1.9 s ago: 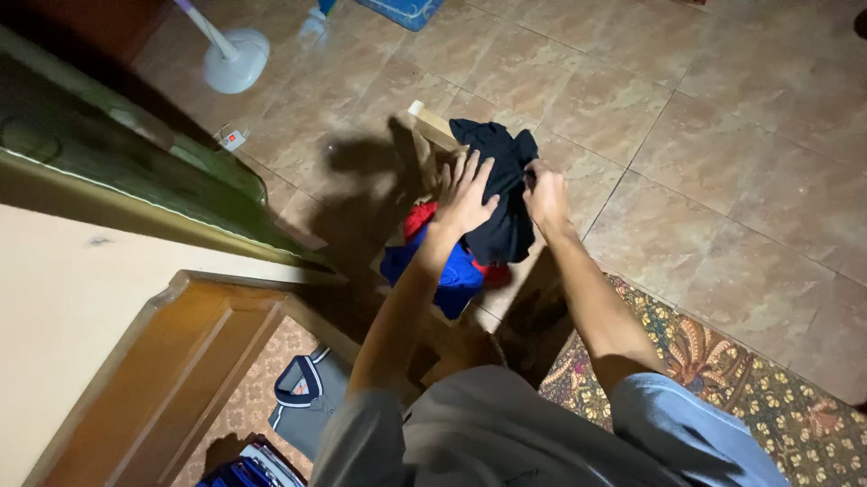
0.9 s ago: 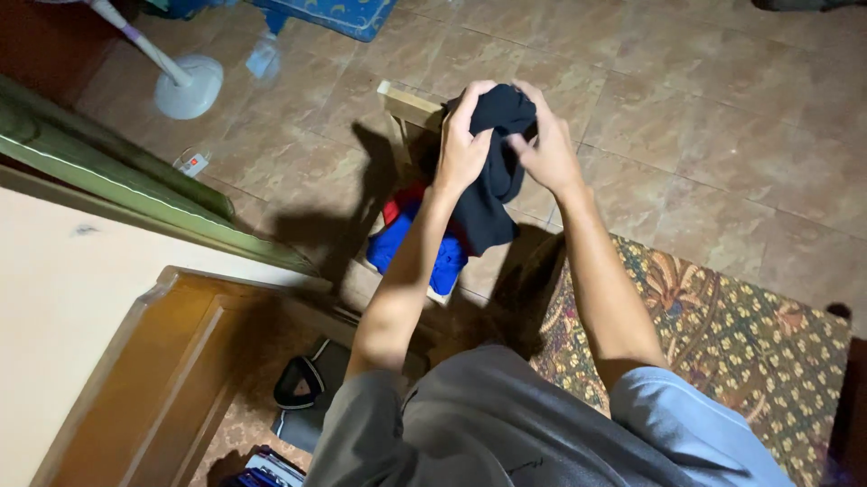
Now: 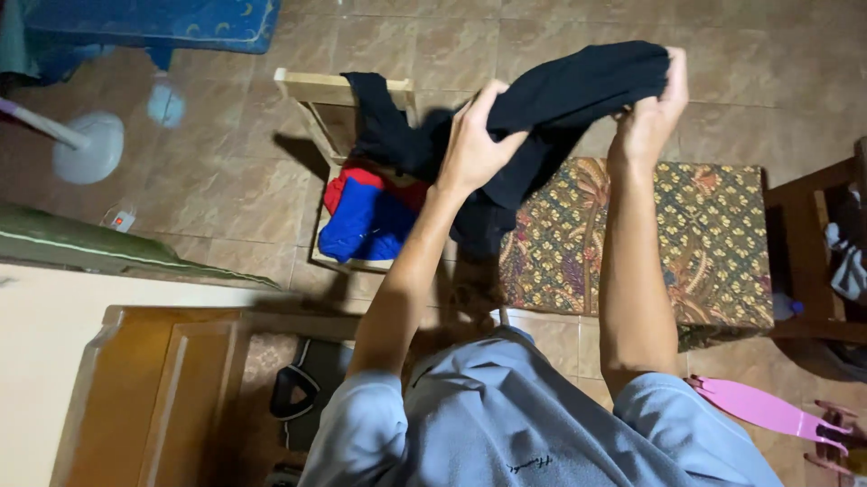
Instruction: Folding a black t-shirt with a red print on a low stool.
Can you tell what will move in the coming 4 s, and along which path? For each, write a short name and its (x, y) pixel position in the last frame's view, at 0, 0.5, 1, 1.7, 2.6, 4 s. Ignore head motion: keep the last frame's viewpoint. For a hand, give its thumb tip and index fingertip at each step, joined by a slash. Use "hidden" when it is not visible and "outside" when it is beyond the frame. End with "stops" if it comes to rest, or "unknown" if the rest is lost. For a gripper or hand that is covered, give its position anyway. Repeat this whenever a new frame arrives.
black t-shirt with red print: (549, 122) (646, 136) (641, 167) (662, 159) (662, 148) (627, 173)
left hand: (523, 126)/(508, 93) (612, 99)/(620, 87) (679, 117)/(675, 99) (631, 129)/(647, 105) (602, 134)/(611, 118) (657, 136)/(660, 91)
right hand: (641, 66)/(643, 58) (730, 83)/(730, 71) (647, 149)/(679, 103) (718, 116)/(729, 104) (749, 101)/(751, 80) (641, 158)/(641, 159)

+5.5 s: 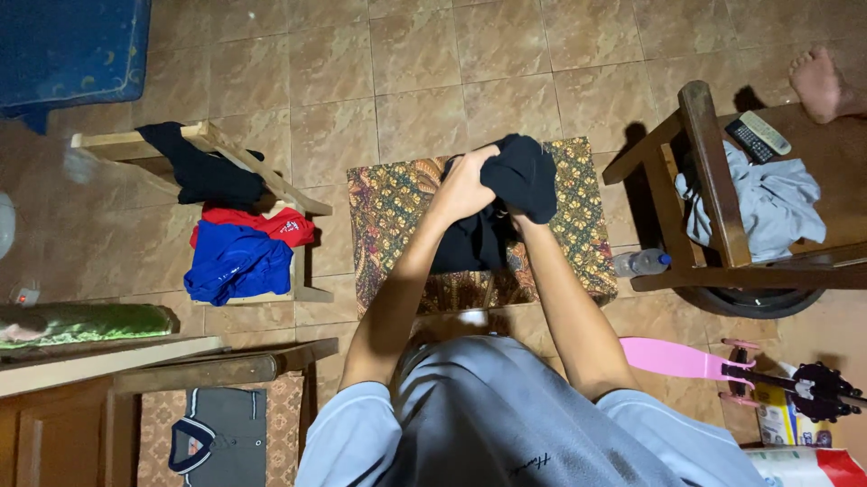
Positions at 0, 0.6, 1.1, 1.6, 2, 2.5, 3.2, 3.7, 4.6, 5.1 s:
black t-shirt with red print: (499, 200) (507, 193) (513, 194) (513, 196) (520, 181) (520, 182) (525, 187) (520, 198) (464, 192) (485, 169)
left hand: (503, 179)/(505, 156) (496, 194)/(503, 163) (502, 208)/(508, 186) (504, 198)/(487, 137) (517, 209)/(512, 186) (520, 223)/(520, 198) (514, 207)/(521, 177) (518, 223)/(530, 185) (407, 157)/(406, 152) (374, 144)/(375, 152)
right hand: (485, 178)/(484, 171) (483, 179)/(489, 161) (492, 183)/(501, 156) (485, 176)/(490, 161) (489, 191)/(502, 162) (507, 197)/(517, 164) (504, 180)/(511, 145) (526, 169)/(521, 141) (506, 189)/(496, 178) (596, 130)/(573, 124)

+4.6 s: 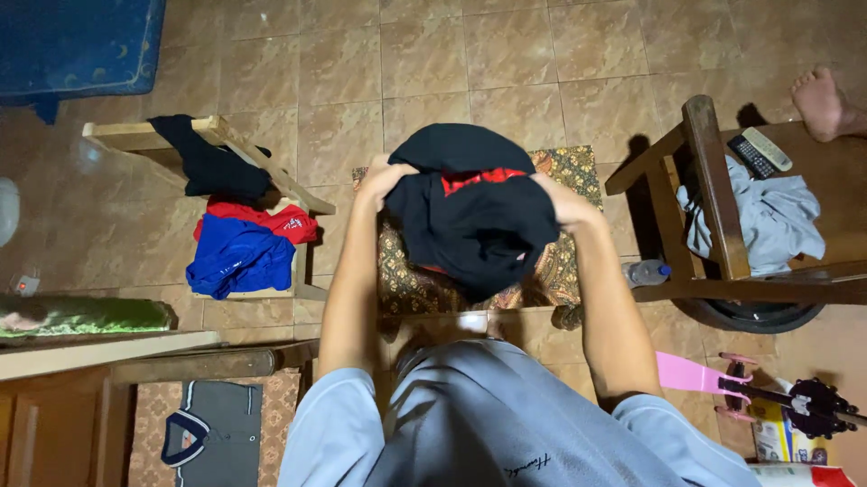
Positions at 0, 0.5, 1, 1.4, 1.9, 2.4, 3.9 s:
black t-shirt with red print: (470, 206) (492, 184) (502, 209) (497, 204) (485, 198) (502, 193) (492, 210)
left hand: (415, 170)/(414, 164) (383, 155)/(383, 163) (468, 172)/(469, 189) (448, 163)/(457, 169) (435, 139)/(443, 148) (464, 170)/(453, 163) (471, 163)/(450, 166)
right hand: (511, 204)/(502, 193) (601, 150)/(580, 144) (512, 170)/(500, 167) (528, 172)/(520, 171) (511, 152)/(531, 138) (505, 155)/(500, 137) (497, 170)/(490, 163)

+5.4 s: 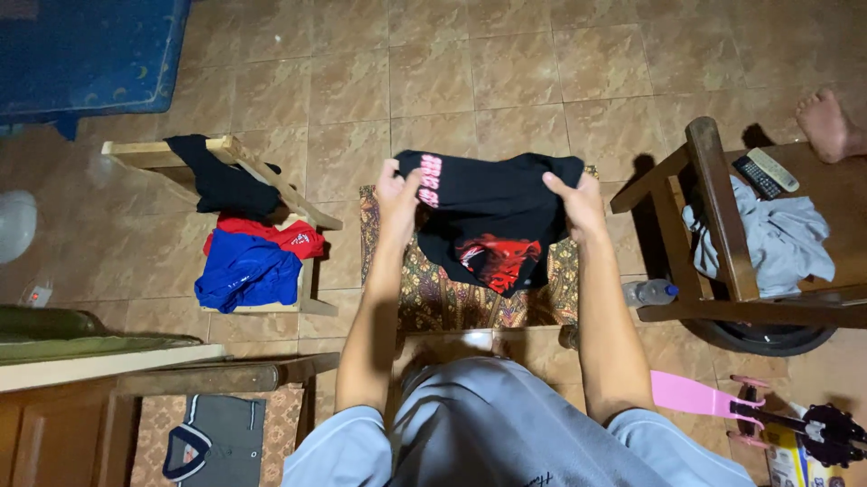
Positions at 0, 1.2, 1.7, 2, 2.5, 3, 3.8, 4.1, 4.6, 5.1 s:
black t-shirt with red print: (488, 216) (481, 230) (474, 221) (473, 218) (469, 234) (468, 221) (475, 223) (465, 218) (476, 220) (480, 211)
left hand: (420, 168)/(409, 167) (482, 168)/(479, 176) (454, 162)/(426, 142) (435, 168)/(425, 146) (494, 197)/(504, 174) (443, 157)/(440, 166) (485, 204)/(475, 181) (475, 169)/(470, 164) (504, 189)/(500, 161) (502, 193)/(492, 152)
right hand: (543, 176)/(544, 167) (481, 207)/(486, 176) (501, 221)/(501, 199) (503, 201)/(490, 188) (491, 191)/(494, 172) (506, 194)/(500, 177) (518, 169)/(518, 163) (483, 197)/(481, 198) (511, 168)/(495, 163) (509, 168)/(489, 168)

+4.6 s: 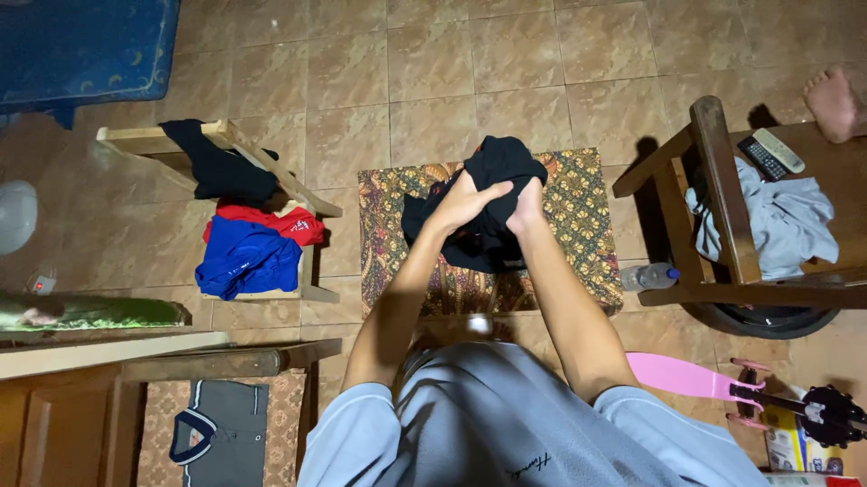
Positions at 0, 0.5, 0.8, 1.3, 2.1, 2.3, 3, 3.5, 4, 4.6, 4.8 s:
black t-shirt with red print: (481, 216) (485, 207) (481, 205) (493, 199) (493, 206) (485, 217) (490, 214) (488, 218) (486, 214) (481, 191) (486, 189)
left hand: (510, 185)/(506, 156) (508, 189)/(498, 147) (473, 164)/(464, 148) (470, 166)/(463, 159) (465, 159)/(462, 149) (483, 167)/(481, 154) (474, 157)/(475, 155) (490, 186)/(495, 171) (472, 235)/(471, 207) (401, 130)/(395, 112) (408, 129)/(408, 112)
right hand: (517, 163)/(500, 157) (515, 163)/(494, 162) (504, 179)/(499, 167) (594, 134)/(587, 138) (596, 143)/(628, 114) (517, 174)/(528, 139) (497, 168)/(509, 140) (506, 157)/(510, 152) (518, 171)/(513, 153) (558, 146)/(553, 137) (551, 153)/(560, 141)

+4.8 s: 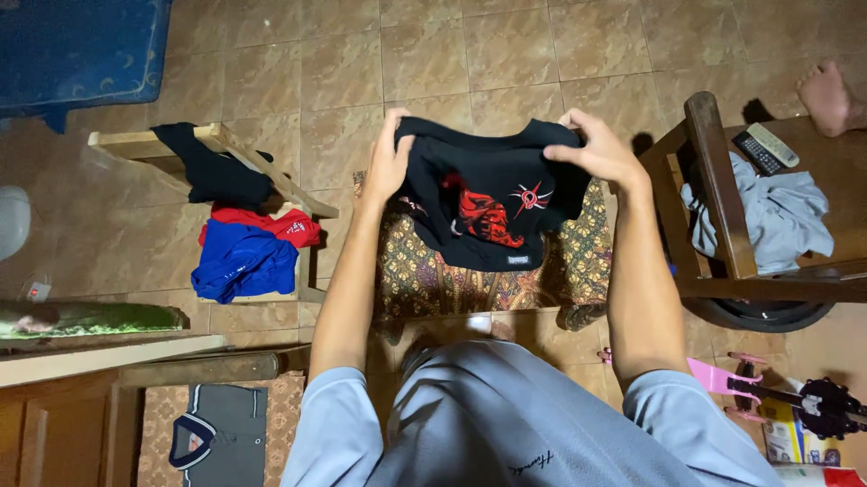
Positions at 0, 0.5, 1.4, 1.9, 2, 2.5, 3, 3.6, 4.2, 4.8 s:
black t-shirt with red print: (485, 192) (492, 175) (490, 154) (486, 161) (486, 157) (479, 154) (492, 131) (494, 154) (497, 153) (510, 191)
left hand: (406, 132)/(405, 115) (392, 121)/(393, 104) (383, 120)/(366, 106) (379, 97)/(374, 98) (371, 84)/(369, 88) (426, 56)/(435, 70) (478, 16)/(482, 31) (471, 113)/(460, 94) (486, 224)/(476, 212) (475, 146)/(471, 147)
right hand: (551, 155)/(560, 142) (588, 111)/(593, 90) (625, 84)/(629, 71) (621, 101)/(612, 96) (621, 98)/(614, 93) (507, 151)/(541, 115) (459, 170)/(469, 134) (515, 138)/(511, 131) (550, 122)/(532, 101) (492, 172)/(507, 156)

